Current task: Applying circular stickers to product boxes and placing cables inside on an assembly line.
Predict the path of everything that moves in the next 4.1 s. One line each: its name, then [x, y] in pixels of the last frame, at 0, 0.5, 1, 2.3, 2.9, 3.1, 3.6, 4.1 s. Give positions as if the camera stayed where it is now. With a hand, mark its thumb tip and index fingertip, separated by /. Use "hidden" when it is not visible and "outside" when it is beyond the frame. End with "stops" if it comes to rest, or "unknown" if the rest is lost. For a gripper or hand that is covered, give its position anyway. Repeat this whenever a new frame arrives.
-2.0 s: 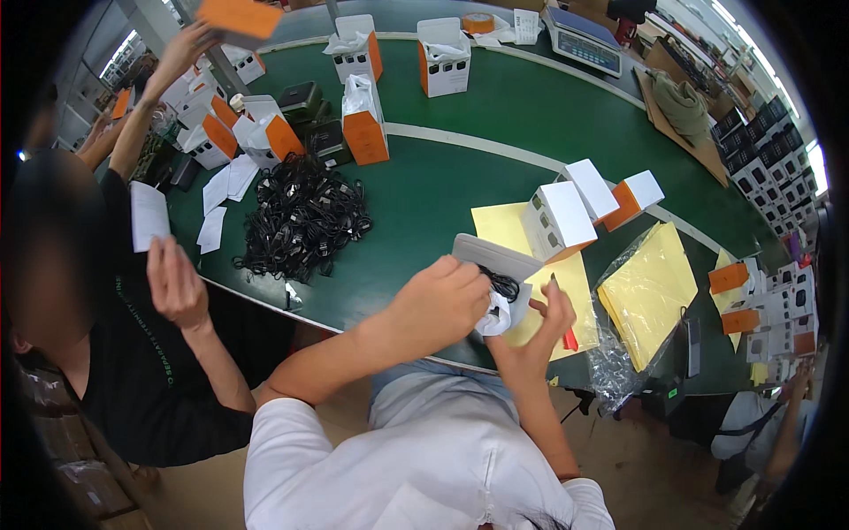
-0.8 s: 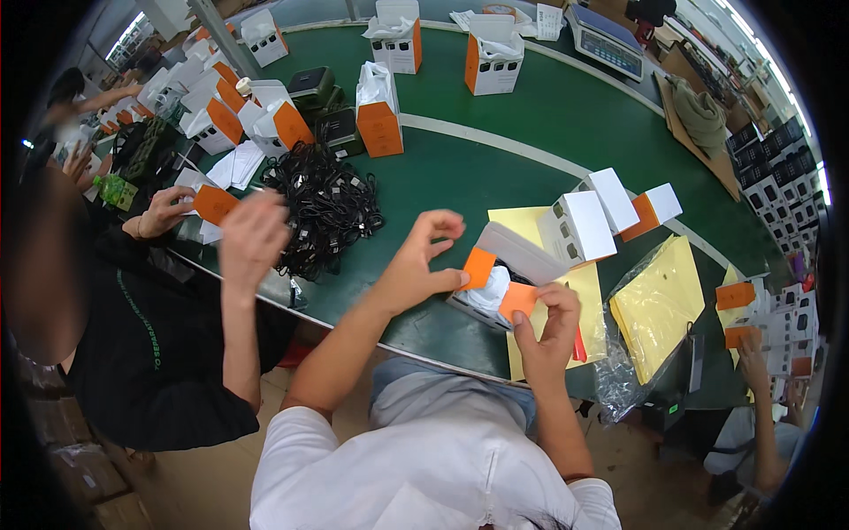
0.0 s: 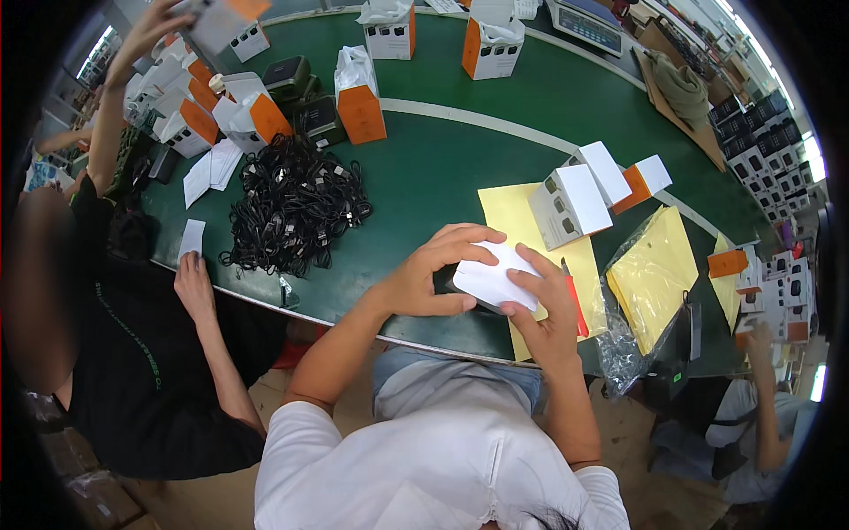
white and orange product box: [496, 276] [497, 276] [493, 280] [527, 192] stops
white and orange product box: [494, 45] [494, 45] [494, 45] [506, 54] [514, 324] [516, 341] [514, 322] [486, 299]
left hand: [476, 281]/[494, 264] [472, 293]/[490, 279] [471, 312]/[484, 294] [482, 82]/[441, 28] [433, 315]/[402, 257] [451, 322]/[460, 307] [509, 369]/[500, 312] [449, 286]/[433, 232]
right hand: [503, 307]/[511, 275] [510, 305]/[507, 276] [501, 323]/[513, 307] [530, 346]/[540, 315] [479, 336]/[507, 264] [497, 329]/[500, 314] [504, 320]/[505, 292] [503, 316]/[497, 292]

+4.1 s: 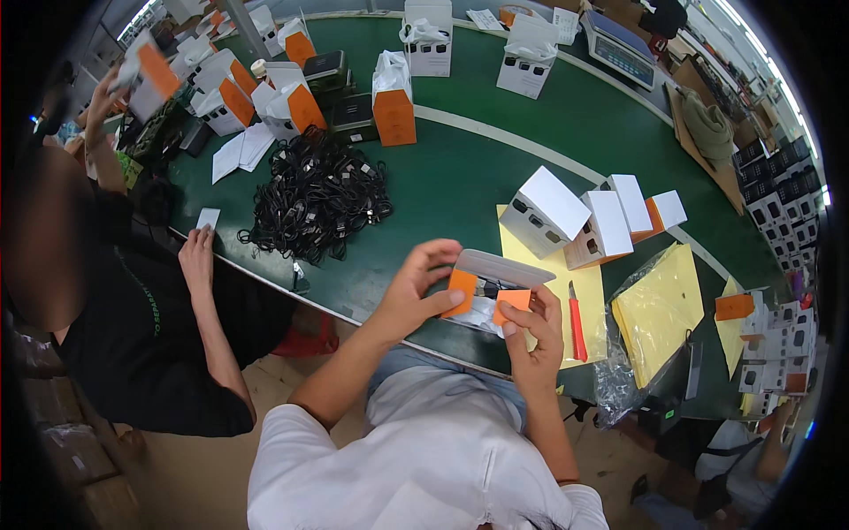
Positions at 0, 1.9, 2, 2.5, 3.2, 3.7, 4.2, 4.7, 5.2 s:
white and orange product box: [491, 294] [493, 307] [494, 307] [491, 308] [489, 307] [487, 308] [487, 310] [456, 206] [443, 200]
red utility knife: [577, 323] [577, 323] [577, 323] [577, 323] [577, 323] [577, 323] [577, 323] [575, 314] [599, 351]
yellow sticker sheet: [553, 284] [553, 284] [553, 284] [553, 284] [553, 284] [553, 284] [553, 284] [553, 284] [530, 311]
left hand: [459, 293]/[450, 239] [475, 339]/[493, 308] [475, 338]/[493, 307] [474, 333]/[491, 311] [473, 338]/[491, 316] [474, 346]/[492, 324] [469, 338]/[496, 301] [465, 253]/[477, 214] [503, 347]/[538, 295]
right hand: [506, 329]/[504, 304] [504, 349]/[501, 307] [503, 348]/[504, 305] [509, 344]/[518, 316] [514, 344]/[506, 324] [501, 344]/[506, 318] [494, 353]/[500, 329] [576, 334]/[582, 326] [597, 356]/[597, 347]

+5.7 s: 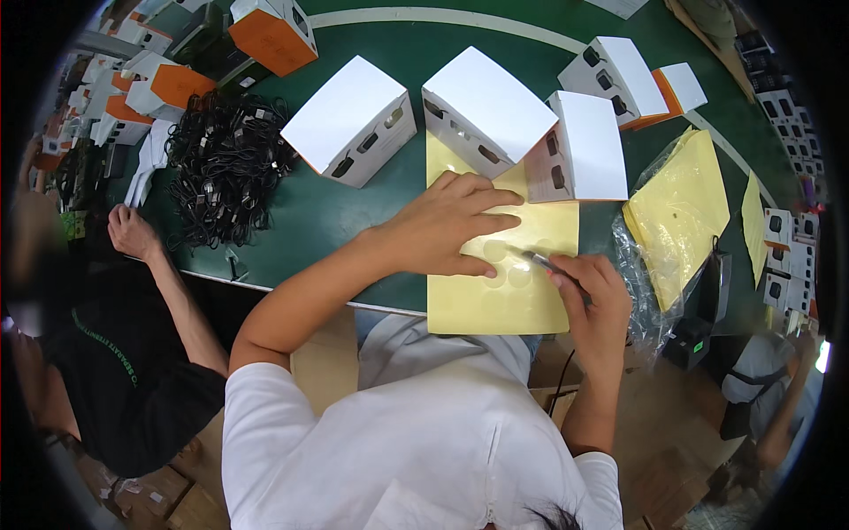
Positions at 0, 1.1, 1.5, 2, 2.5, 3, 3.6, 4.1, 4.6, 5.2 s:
white and orange product box: [349, 122] [349, 122] [349, 122] [372, 169] [362, 176] [366, 174] [364, 173] [363, 170] stops
red utility knife: [560, 274] [547, 258] [569, 273] [522, 260] [456, 202] [454, 186] [447, 217] [445, 217] [588, 285] [539, 270]
left hand: [489, 273]/[516, 224] [497, 274]/[519, 226] [472, 279]/[502, 231] [371, 220]/[373, 199] [388, 228]/[370, 198] [392, 201]/[348, 182] [391, 209]/[350, 181] [386, 207]/[379, 192] [399, 208]/[392, 201] [497, 300]/[528, 236]
right hand: [563, 279]/[558, 260] [521, 251]/[542, 249] [537, 266]/[559, 268] [476, 256]/[502, 257] [415, 205]/[443, 199] [420, 191]/[453, 170] [432, 204]/[403, 183] [421, 204]/[415, 194] [580, 291]/[579, 265] [533, 269]/[535, 263]

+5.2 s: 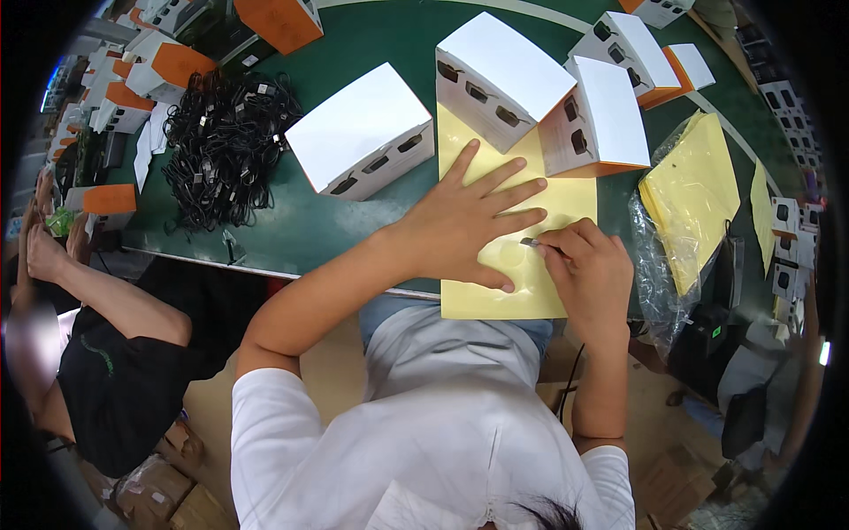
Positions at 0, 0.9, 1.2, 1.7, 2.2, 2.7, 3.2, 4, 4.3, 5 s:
white and orange product box: [501, 82] [501, 82] [501, 82] [501, 82] [501, 82] [501, 82] [501, 82] [461, 76] [400, 75] [374, 88]
white and orange product box: [361, 134] [361, 134] [361, 134] [405, 213] [426, 252] [435, 288] [696, 204] [719, 180] stops
red utility knife: [554, 250] [569, 260] [624, 285] [569, 282] [533, 293] [560, 284] [626, 302] [591, 275] [587, 256] [578, 243]
left hand: [510, 284]/[542, 215] [509, 286]/[543, 213] [445, 197]/[437, 123] [339, 189]/[365, 152] [360, 226]/[393, 196] [370, 244]/[405, 211] [710, 182]/[694, 94] [449, 94]/[503, 27] [399, 105]/[409, 44] [527, 279]/[550, 192]
right hand: [548, 249]/[550, 243] [539, 259]/[560, 255] [587, 273]/[606, 276] [522, 275]/[545, 270] [492, 290]/[521, 284] [480, 319]/[556, 286] [667, 285]/[649, 262] [586, 283]/[599, 232] [585, 263]/[589, 245] [577, 240]/[576, 236]

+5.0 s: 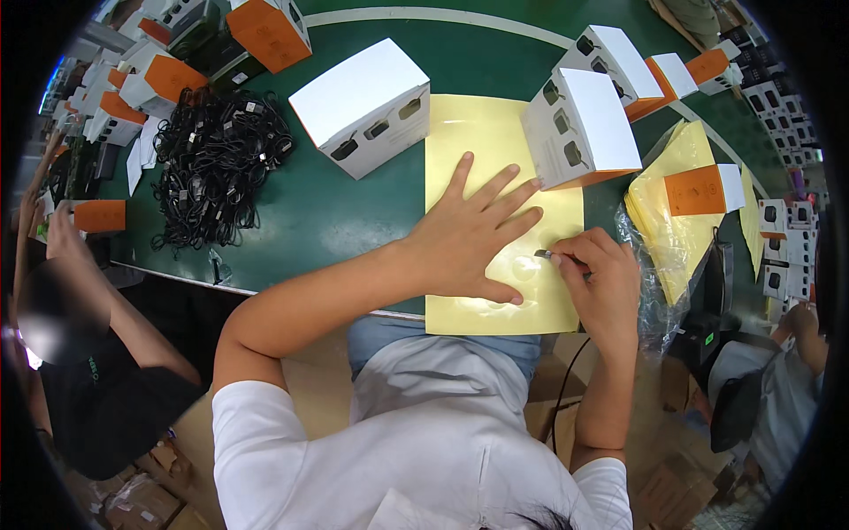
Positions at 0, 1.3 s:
white and orange product box: [362, 109] [394, 124]
red utility knife: [565, 260] [584, 255]
left hand: [515, 298]/[536, 210] [373, 170]/[385, 124]
right hand: [564, 257]/[563, 254] [538, 252]/[558, 251]

